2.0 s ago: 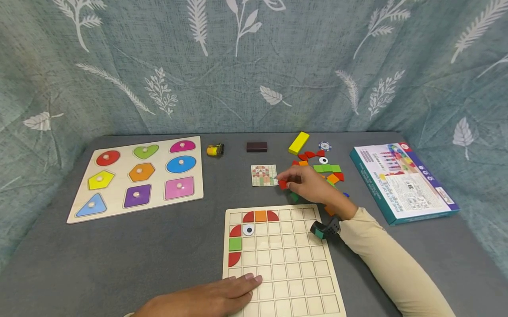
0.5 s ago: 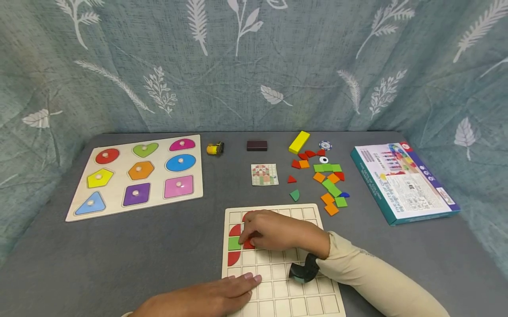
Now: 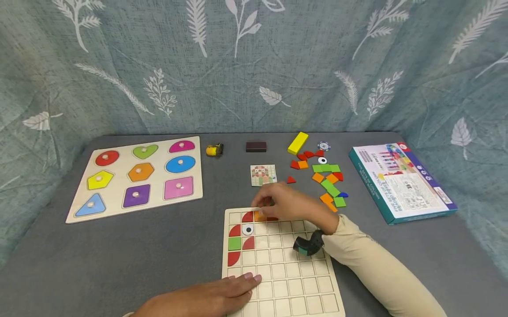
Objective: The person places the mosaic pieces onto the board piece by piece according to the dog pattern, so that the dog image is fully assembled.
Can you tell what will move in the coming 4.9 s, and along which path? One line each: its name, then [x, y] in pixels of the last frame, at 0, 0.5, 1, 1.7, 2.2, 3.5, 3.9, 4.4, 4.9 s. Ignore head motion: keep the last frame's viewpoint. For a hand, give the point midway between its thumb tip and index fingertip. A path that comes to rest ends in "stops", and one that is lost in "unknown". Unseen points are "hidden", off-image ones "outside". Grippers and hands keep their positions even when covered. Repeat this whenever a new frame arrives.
red quarter-circle mosaic piece: [294, 165] [294, 165] [295, 163] [295, 163] [286, 169] [264, 200] [260, 213] [248, 244] [248, 256]
right hand: [247, 208] [279, 164] [281, 163] [280, 164] [272, 172] [252, 202] [247, 214] [236, 241] [236, 251]

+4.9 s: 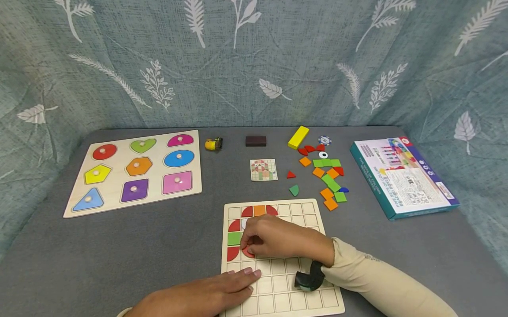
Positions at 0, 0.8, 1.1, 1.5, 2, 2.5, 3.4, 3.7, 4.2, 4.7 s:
red triangle mosaic piece: [291, 175] [291, 175] [291, 175] [290, 176] [286, 180] [266, 206] [261, 225] stops
right hand: [237, 247] [262, 199] [277, 179] [277, 171] [276, 179] [256, 201] [249, 218] [263, 192] [305, 155] [309, 154]

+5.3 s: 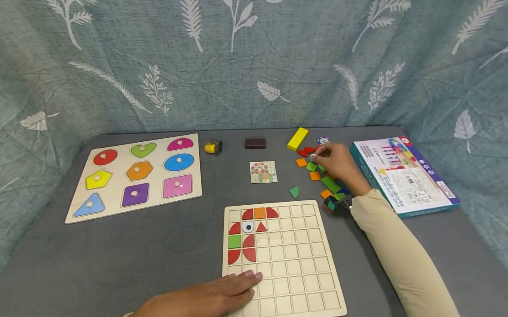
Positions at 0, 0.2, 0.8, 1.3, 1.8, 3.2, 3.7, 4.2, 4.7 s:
round white eye piece: [314, 157] [308, 162] [293, 187] [277, 210] [273, 224] stops
right hand: [302, 158] [294, 161] [280, 184] [266, 207] [262, 220] [290, 158] [292, 153] stops

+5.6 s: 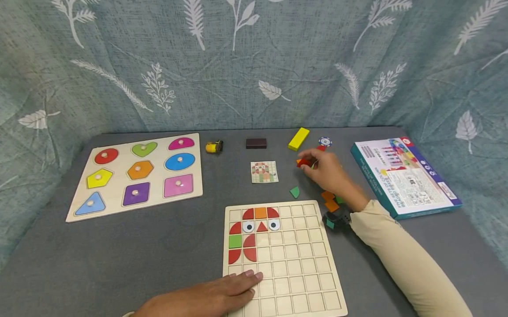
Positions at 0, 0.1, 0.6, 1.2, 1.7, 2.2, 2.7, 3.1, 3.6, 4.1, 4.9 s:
red quarter-circle mosaic piece: [304, 162] [302, 166] [289, 194] [275, 238] stops
right hand: [288, 163] [286, 167] [276, 196] [261, 234] [264, 234] [283, 190] [300, 156] [301, 155] [300, 156] [309, 150] [296, 158]

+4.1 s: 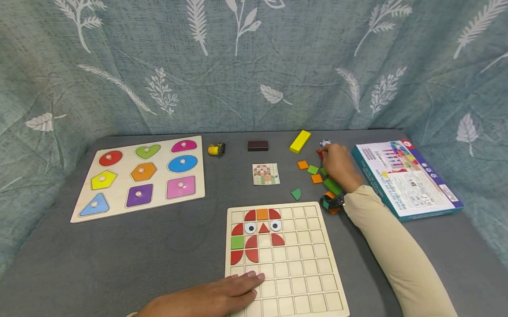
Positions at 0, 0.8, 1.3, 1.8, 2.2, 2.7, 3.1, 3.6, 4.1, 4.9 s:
red quarter-circle mosaic piece: [321, 153] [313, 159] [294, 193] [279, 235] [279, 252] stops
orange square mosaic piece: [302, 165] [302, 165] [302, 165] [302, 165] [302, 165] [302, 165] [302, 165] [302, 165] [301, 168] [270, 220]
right hand: [310, 153] [298, 161] [282, 190] [268, 231] [268, 246] [266, 235] [285, 185] [291, 164] [288, 167] [259, 216]

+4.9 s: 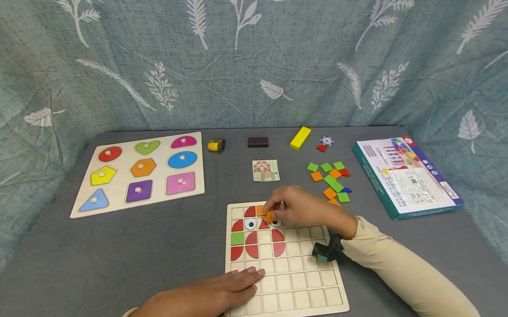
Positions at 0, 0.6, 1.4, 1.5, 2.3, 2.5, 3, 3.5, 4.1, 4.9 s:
orange square mosaic piece: [269, 217] [266, 251] stops
green square mosaic piece: [313, 167] [313, 167] [313, 167] [313, 167] [311, 166] [309, 167] [298, 175] [283, 207] [271, 246] [268, 266]
right hand: [258, 212] [252, 244] [261, 211] [271, 196] [300, 163] [296, 164] [286, 172] [270, 202] [258, 241] [255, 259]

